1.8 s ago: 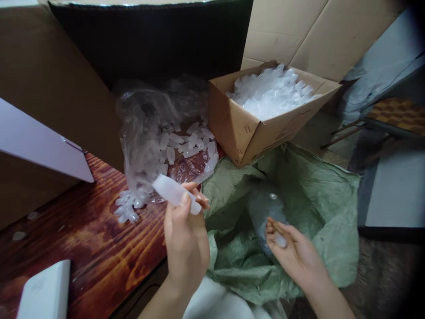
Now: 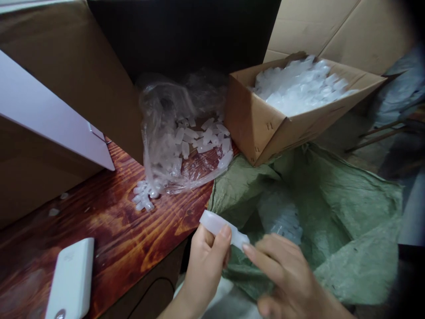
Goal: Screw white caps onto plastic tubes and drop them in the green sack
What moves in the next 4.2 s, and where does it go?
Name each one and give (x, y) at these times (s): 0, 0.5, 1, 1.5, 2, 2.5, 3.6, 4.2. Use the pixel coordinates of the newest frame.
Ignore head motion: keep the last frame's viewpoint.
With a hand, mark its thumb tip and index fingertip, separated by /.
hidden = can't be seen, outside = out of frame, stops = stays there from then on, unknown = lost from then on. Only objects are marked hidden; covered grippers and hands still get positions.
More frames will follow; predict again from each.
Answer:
translucent plastic tube: (218, 226) (234, 234) hidden hidden hidden hidden hidden hidden
translucent plastic tube: hidden hidden hidden hidden hidden hidden (183, 156) (190, 206)
white screw cap: (243, 242) (257, 247) hidden hidden hidden hidden hidden hidden
handful of white caps: (143, 201) (143, 201) (143, 201) (141, 192) hidden hidden (213, 209) hidden
white screw cap: hidden hidden hidden hidden hidden hidden (198, 192) (210, 210)
left hand: (224, 227)/(222, 241) (250, 238)/(244, 247) (134, 229)/(146, 228) (70, 262)/(95, 256) (96, 215)/(115, 213) (181, 171)/(183, 168) (187, 164)/(182, 160) (194, 197)/(186, 202)
right hand: (258, 284)/(243, 234) (257, 245)/(256, 264) (214, 228)/(211, 215) (131, 213)/(133, 204) (125, 224)/(128, 215) (137, 226)/(136, 217) (199, 191)/(201, 195) (210, 216)/(204, 207)

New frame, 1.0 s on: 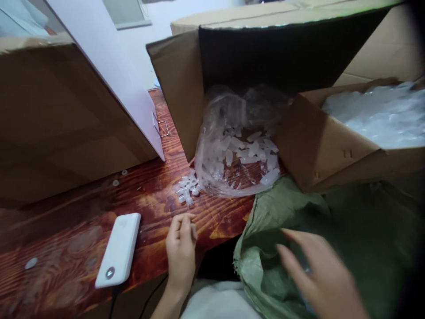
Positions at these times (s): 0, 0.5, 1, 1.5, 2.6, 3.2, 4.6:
translucent plastic tube: hidden hidden hidden hidden (233, 162) (239, 213) (289, 256)
handful of white caps: (186, 195) (185, 185) hidden hidden (261, 223) hidden hidden
white screw cap: hidden hidden hidden hidden (249, 201) (259, 224) (323, 278)
left hand: (188, 218)/(193, 221) (141, 227)/(152, 230) (169, 196)/(180, 198) (227, 175)/(228, 173) (235, 170)/(230, 165) (249, 205)/(234, 208) (287, 233)/(283, 251)
right hand: (261, 244)/(259, 229) (175, 201)/(177, 194) (169, 210)/(171, 202) (177, 215)/(177, 206) (253, 201)/(248, 205) (260, 231)/(251, 219) (326, 294)/(317, 257)

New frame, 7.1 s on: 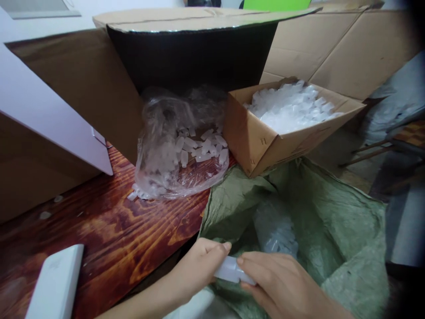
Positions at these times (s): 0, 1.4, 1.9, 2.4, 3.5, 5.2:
translucent plastic tube: (226, 269) (264, 223) hidden hidden hidden hidden
translucent plastic tube: hidden hidden hidden (203, 193) (213, 257) hidden
handful of white caps: hidden (300, 248) (267, 261) (263, 250) hidden (269, 255)
white screw cap: (247, 276) (283, 229) hidden hidden hidden hidden
white screw cap: hidden hidden (260, 252) (245, 231) (232, 268) hidden
left hand: (232, 242)/(214, 267) (243, 206)/(239, 202) (190, 161)/(186, 156) (210, 193)/(199, 188) (212, 228)/(215, 254) (209, 148)/(208, 139)
right hand: (250, 280)/(240, 270) (284, 244)/(282, 225) (259, 233)/(249, 248) (243, 236)/(242, 227) (241, 293)/(231, 245) (259, 247)/(251, 248)

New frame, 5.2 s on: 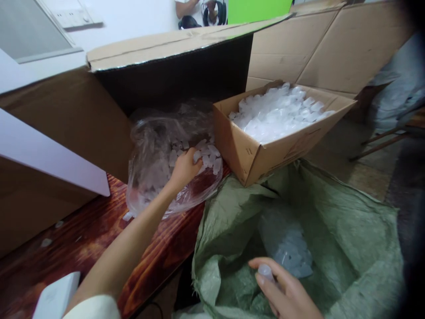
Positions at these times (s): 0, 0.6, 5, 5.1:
translucent plastic tube: (197, 157) (216, 279) hidden hidden
handful of white caps: (267, 276) (251, 280) hidden hidden
white screw cap: (265, 272) (238, 268) hidden hidden
left hand: (200, 161)/(198, 152) (220, 260)/(221, 266) outside outside
right hand: (255, 269)/(249, 267) (229, 275)/(225, 254) unknown

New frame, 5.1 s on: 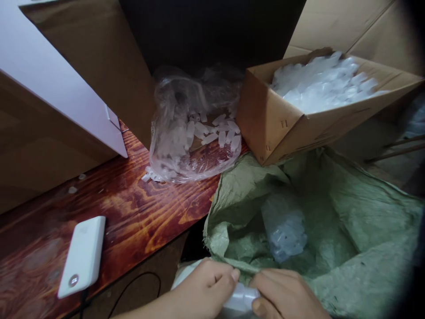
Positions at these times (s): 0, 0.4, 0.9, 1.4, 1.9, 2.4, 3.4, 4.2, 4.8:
translucent plastic tube: (234, 298) (232, 299) (254, 286) hidden hidden hidden hidden hidden hidden
handful of white caps: hidden hidden hidden hidden (151, 177) (146, 175) (144, 176) (155, 178) (170, 185)
left hand: (242, 270)/(220, 296) (237, 270)/(216, 295) (254, 264)/(239, 287) (220, 165)/(218, 163) (130, 162)/(132, 158) (158, 218)/(153, 202) (155, 217)/(147, 202) (156, 216)/(148, 202) (168, 209)/(167, 198)

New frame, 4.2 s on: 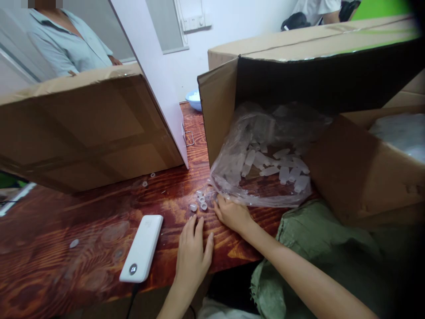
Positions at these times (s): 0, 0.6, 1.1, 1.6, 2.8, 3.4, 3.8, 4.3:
handful of white caps: (216, 197) (240, 213) (270, 216) (359, 293) hidden hidden hidden outside
white screw cap: hidden hidden (258, 201) (307, 255) outside outside outside hidden
left hand: (208, 235)/(203, 218) (225, 235)/(223, 221) (224, 222)/(225, 216) (265, 175)/(262, 169) (371, 299)/outside (346, 296)/(311, 305) outside (282, 175)/(278, 170)
right hand: (213, 206)/(218, 201) (235, 190)/(229, 198) (260, 195)/(255, 199) (313, 253)/(303, 259) outside outside outside outside

